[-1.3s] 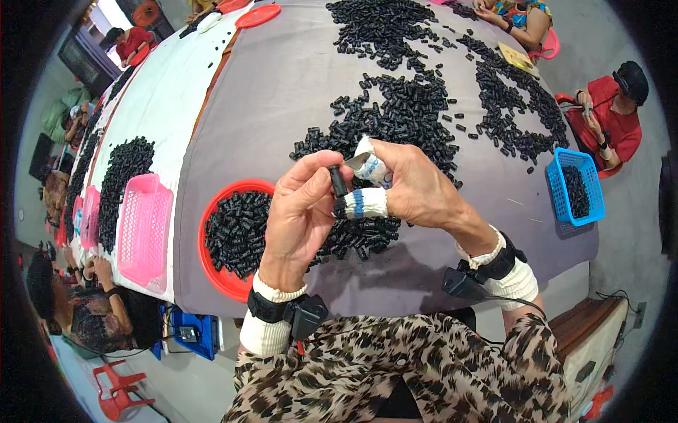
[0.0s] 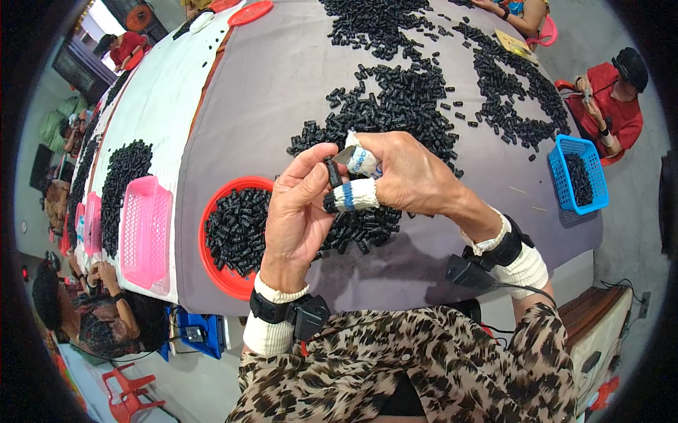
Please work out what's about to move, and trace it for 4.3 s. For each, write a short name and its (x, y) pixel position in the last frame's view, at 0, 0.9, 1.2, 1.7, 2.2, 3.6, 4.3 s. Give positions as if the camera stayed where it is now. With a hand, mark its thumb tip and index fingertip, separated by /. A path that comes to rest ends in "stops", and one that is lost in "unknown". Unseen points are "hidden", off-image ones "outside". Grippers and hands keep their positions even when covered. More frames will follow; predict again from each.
small black cylindrical plastic part: (334, 173) (340, 183) (343, 187) (343, 190) (347, 185) (346, 189) (340, 184)
small metal trimming blade: (344, 155) (343, 168) (346, 172) (346, 177) (351, 166) stops
left hand: (315, 168)/(328, 145) (323, 171)/(334, 153) (327, 173)/(337, 156) (327, 173)/(337, 155) (328, 173)/(340, 156) (329, 178)/(337, 161) (322, 175)/(333, 154)
right hand: (339, 194)/(355, 173) (339, 207)/(348, 176) (345, 204)/(351, 179) (350, 201)/(351, 181) (352, 203)/(360, 182) (357, 202)/(365, 183) (362, 194)/(361, 179)

